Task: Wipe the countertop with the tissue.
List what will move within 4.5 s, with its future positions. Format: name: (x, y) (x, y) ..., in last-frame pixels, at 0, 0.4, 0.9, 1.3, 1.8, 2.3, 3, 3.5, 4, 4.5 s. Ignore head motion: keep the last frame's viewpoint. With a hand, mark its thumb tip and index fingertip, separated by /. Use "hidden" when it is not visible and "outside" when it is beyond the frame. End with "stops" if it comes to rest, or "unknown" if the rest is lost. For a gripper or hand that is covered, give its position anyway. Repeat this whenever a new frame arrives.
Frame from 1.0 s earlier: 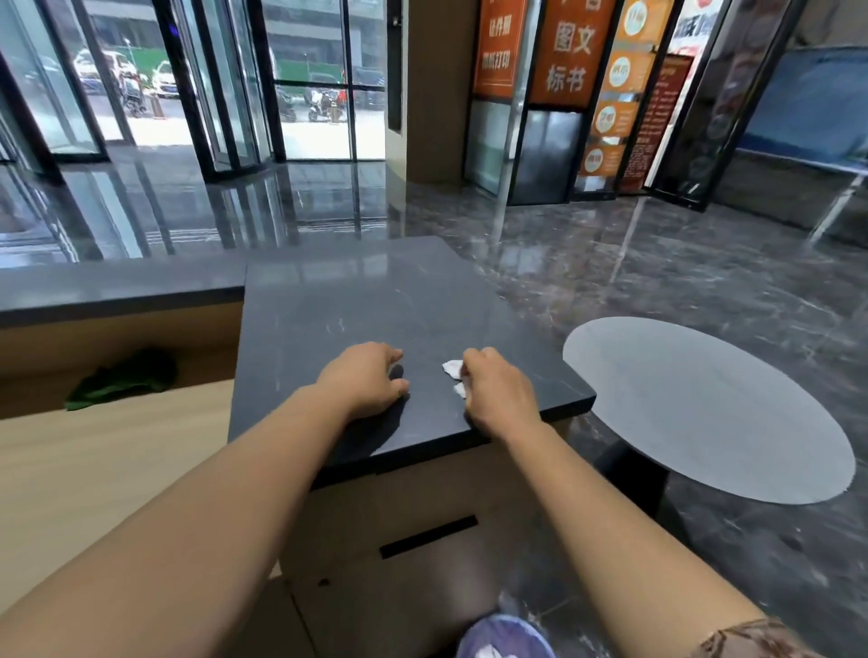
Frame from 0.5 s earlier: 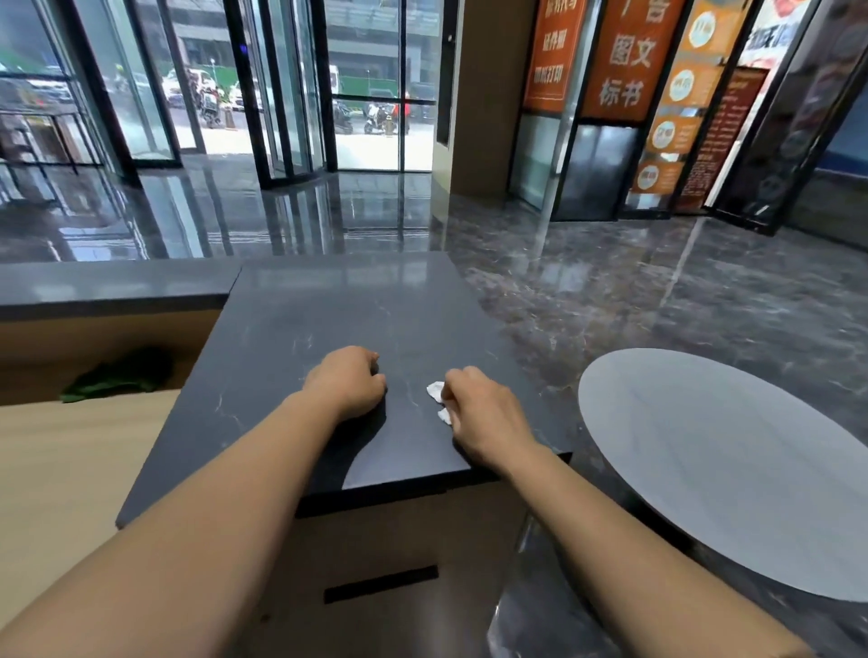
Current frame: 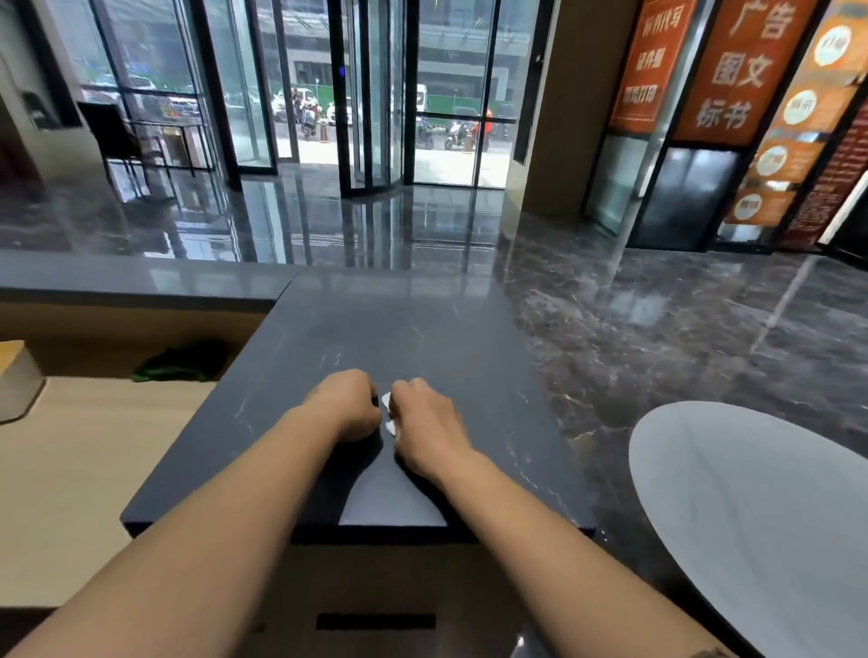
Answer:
crumpled white tissue: (388, 411) (470, 361) (427, 338) (475, 315) (502, 376) (516, 463) (377, 517) (120, 513) hidden hidden
left hand: (363, 410)/(365, 421) (363, 411)/(366, 402) (418, 398)/(412, 357) (423, 392)/(417, 356) (419, 392)/(406, 377) (364, 438)/(365, 423) (197, 457)/(220, 422) (61, 473)/(106, 437) (39, 495)/(87, 459) (126, 459)/(176, 430)
right hand: (396, 417)/(399, 409) (475, 363)/(479, 356) (433, 343)/(437, 334) (486, 319)/(485, 312) (511, 382)/(513, 379) (532, 472)/(535, 461) (372, 545)/(394, 521) (110, 524)/(142, 500) (103, 500)/(118, 486) (162, 420)/(163, 402)

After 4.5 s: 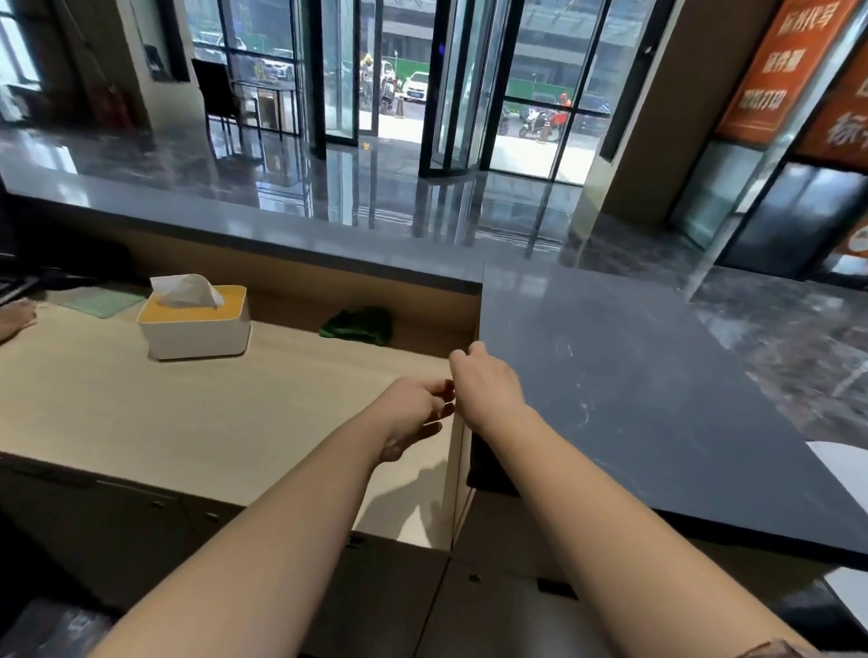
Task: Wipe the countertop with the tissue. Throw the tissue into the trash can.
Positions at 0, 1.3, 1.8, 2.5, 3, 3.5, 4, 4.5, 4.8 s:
crumpled white tissue: hidden (478, 285) hidden hidden (463, 456) (532, 466) (662, 462) (758, 590) outside
left hand: (434, 411)/(467, 393) (460, 316)/(480, 303) (462, 315)/(487, 306) (444, 388)/(486, 380) (435, 452)/(472, 449) (500, 449)/(505, 457) (629, 456)/(644, 462) (718, 567)/(734, 593) outside
right hand: (464, 383)/(458, 366) (482, 284)/(488, 287) (480, 292)/(483, 294) (472, 358)/(475, 361) (462, 424)/(470, 430) (545, 453)/(558, 470) (676, 443)/(682, 457) (763, 567)/(770, 578) outside

